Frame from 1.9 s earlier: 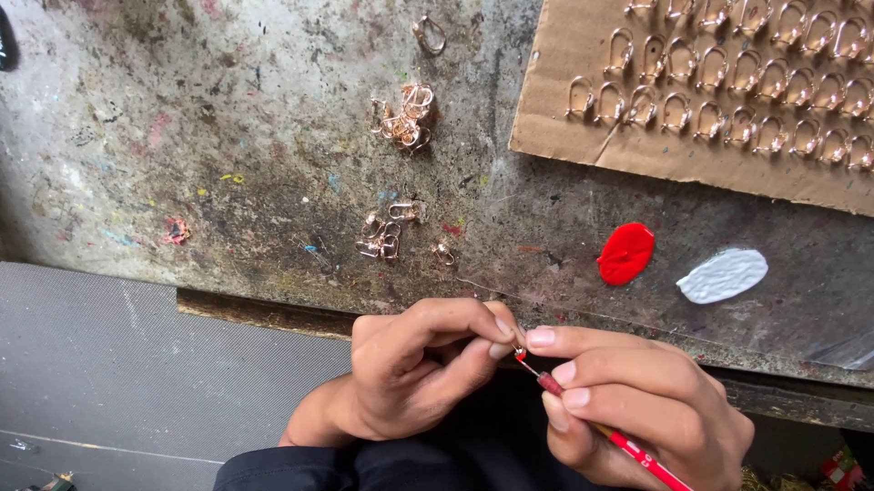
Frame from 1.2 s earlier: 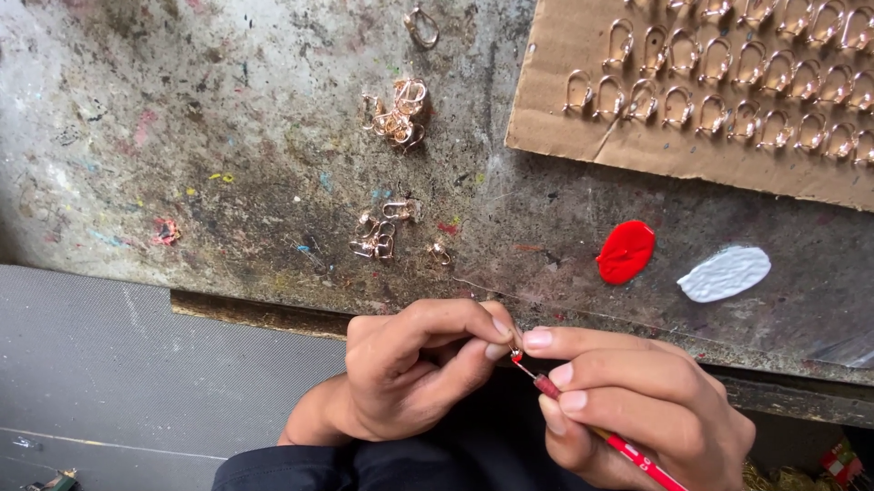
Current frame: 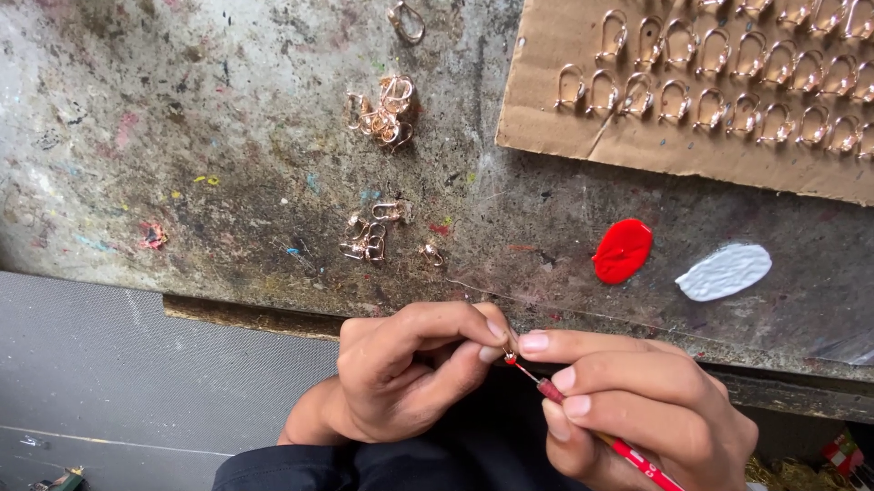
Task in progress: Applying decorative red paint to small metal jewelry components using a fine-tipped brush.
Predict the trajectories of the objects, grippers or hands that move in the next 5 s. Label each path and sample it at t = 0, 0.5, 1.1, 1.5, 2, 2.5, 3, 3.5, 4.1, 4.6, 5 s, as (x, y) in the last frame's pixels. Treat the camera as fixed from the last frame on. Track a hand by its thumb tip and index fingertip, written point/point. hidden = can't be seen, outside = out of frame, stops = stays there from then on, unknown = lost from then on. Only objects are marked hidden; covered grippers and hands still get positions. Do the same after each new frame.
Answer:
red fine-tipped brush: (610, 441) (614, 444) (610, 447) (610, 444) (610, 442) (609, 442) (702, 396) (708, 386) (617, 431) (615, 427) (615, 424)
small rose-gold earring clip: (509, 356) (506, 358) (504, 361) (506, 360) (509, 361) (510, 361) (514, 355) (522, 343) (514, 342) stops
left hand: (489, 345)/(490, 327) (478, 349)/(476, 341) (477, 370)/(482, 361) (479, 370)/(486, 362) (484, 373)/(491, 362) (487, 372)/(492, 361) (495, 354)/(495, 344) (509, 356)/(495, 342) (494, 356)/(485, 340) stops
right hand: (547, 403)/(576, 410) (552, 411)/(589, 413) (546, 416)/(579, 412) (548, 413)/(583, 410) (549, 411)/(585, 410) (552, 408)/(584, 409) (646, 322)/(671, 340) (649, 306)/(671, 326) (553, 392)/(586, 393) (554, 385)/(586, 388) (552, 385)/(584, 388)

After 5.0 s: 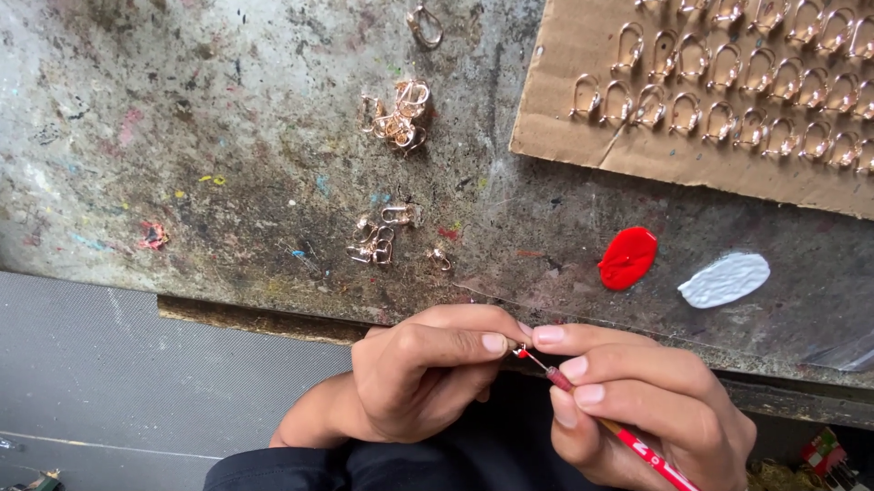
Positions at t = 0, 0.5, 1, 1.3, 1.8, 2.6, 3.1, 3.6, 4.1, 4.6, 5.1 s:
red fine-tipped brush: (619, 430) (617, 432) (616, 433) (615, 433) (612, 431) (611, 435) (612, 436) (616, 434) (615, 436) (679, 490) outside
small rose-gold earring clip: (519, 351) (518, 351) (518, 353) (517, 352) (517, 351) (515, 355) (514, 357) (513, 358) (512, 359) (526, 384) (537, 412)
left hand: (497, 359)/(490, 343) (498, 361)/(488, 344) (495, 358)/(487, 344) (494, 358)/(486, 344) (494, 361)/(487, 342) (490, 359)/(485, 346) (491, 360)/(486, 347) (491, 357)/(486, 350) (487, 355)/(482, 350) (500, 373)/(516, 369) (522, 409)/(532, 405)
right hand: (556, 391)/(588, 394) (555, 398)/(586, 399) (555, 402)/(591, 401) (554, 401)/(589, 399) (551, 397)/(586, 396) (555, 402)/(587, 406) (560, 402)/(587, 408) (551, 404)/(586, 405) (552, 402)/(583, 403) (615, 441)/(652, 444) outside/(706, 490)

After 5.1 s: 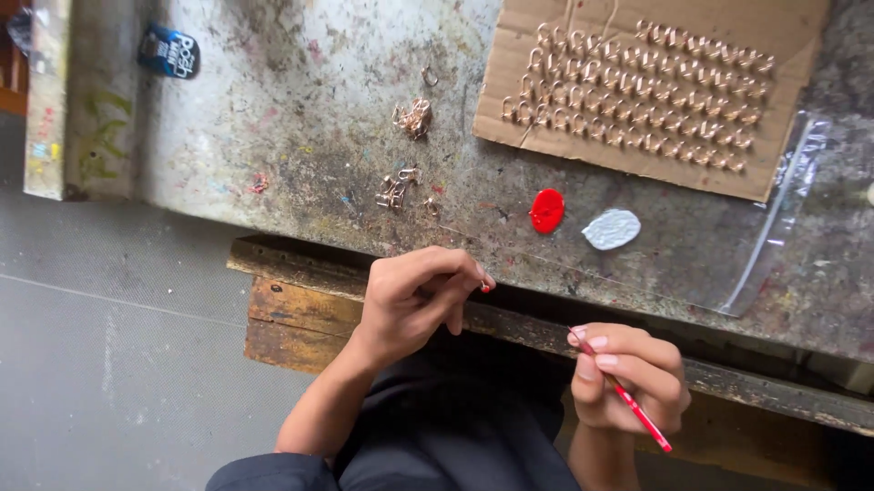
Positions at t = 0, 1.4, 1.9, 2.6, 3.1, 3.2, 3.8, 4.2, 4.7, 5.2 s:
red fine-tipped brush: (620, 390) (633, 367) (628, 363) (630, 364) (616, 361) (618, 361) (604, 273) (590, 266) (587, 265) (607, 273)
small rose-gold earring clip: (485, 285) (622, 25) stops
small rose-gold earring clip: (430, 206) (430, 206) (430, 206) (430, 206) hidden hidden hidden hidden (493, 302) (485, 293)
left hand: (474, 275)/(482, 282) (613, 7)/(616, 7) (619, 1)/(630, 10) outside (416, 196)/(445, 187) (405, 186)/(436, 186) (501, 293)/(502, 302) (507, 317)/(498, 298) (489, 291)/(492, 288) (483, 270)/(480, 267)
right hand: (590, 360)/(608, 365) (601, 329)/(612, 340) (600, 332)/(610, 339) (602, 335)/(619, 340) (594, 334)/(607, 340) (589, 336)/(601, 341) (576, 243)/(591, 258) (563, 241)/(576, 253) (562, 242)/(576, 254) (585, 251)/(608, 268)

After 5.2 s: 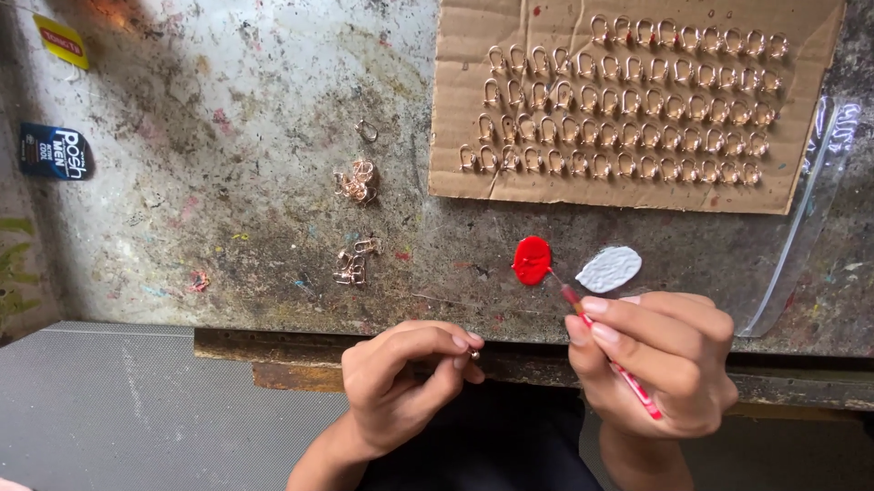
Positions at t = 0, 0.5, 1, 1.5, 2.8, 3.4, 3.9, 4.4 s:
red fine-tipped brush: (606, 346) (572, 399) (556, 393) (558, 398) (553, 393) stops
left hand: (464, 348)/(459, 349) (457, 336)/(454, 329) stops
right hand: (578, 319)/(607, 341) (512, 369)/(526, 381) (499, 360)/(519, 364) stops

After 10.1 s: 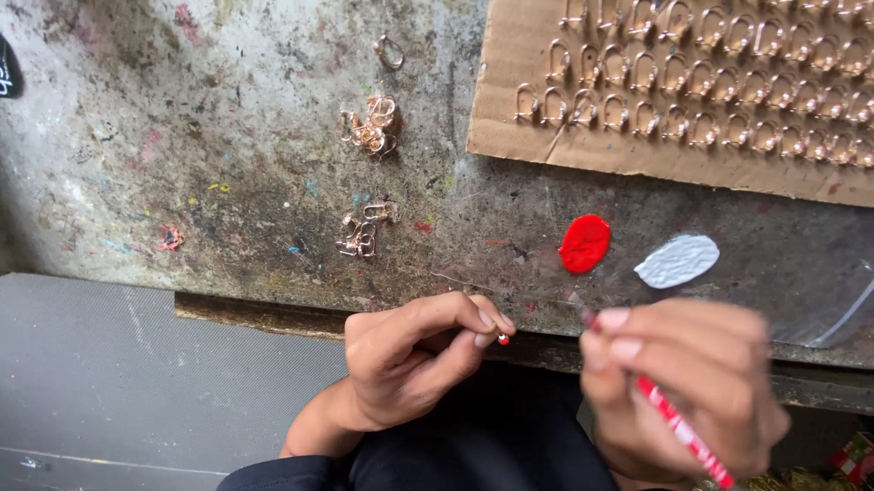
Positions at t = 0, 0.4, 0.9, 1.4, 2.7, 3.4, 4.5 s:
red fine-tipped brush: (655, 397) (652, 355) (638, 426) (595, 409) (592, 405) (597, 414) (597, 410)
left hand: (487, 332)/(483, 325) (488, 328)/(484, 324) (478, 326)/(481, 320) (471, 320)/(474, 320) (466, 323)/(472, 325) (474, 331)/(471, 334) (480, 333)/(476, 335)
right hand: (595, 336)/(624, 348) (600, 292)/(621, 315) (571, 393)/(595, 403) (536, 368)/(557, 369) (534, 367)/(559, 368) (539, 379)/(566, 378) (537, 374)/(566, 373)

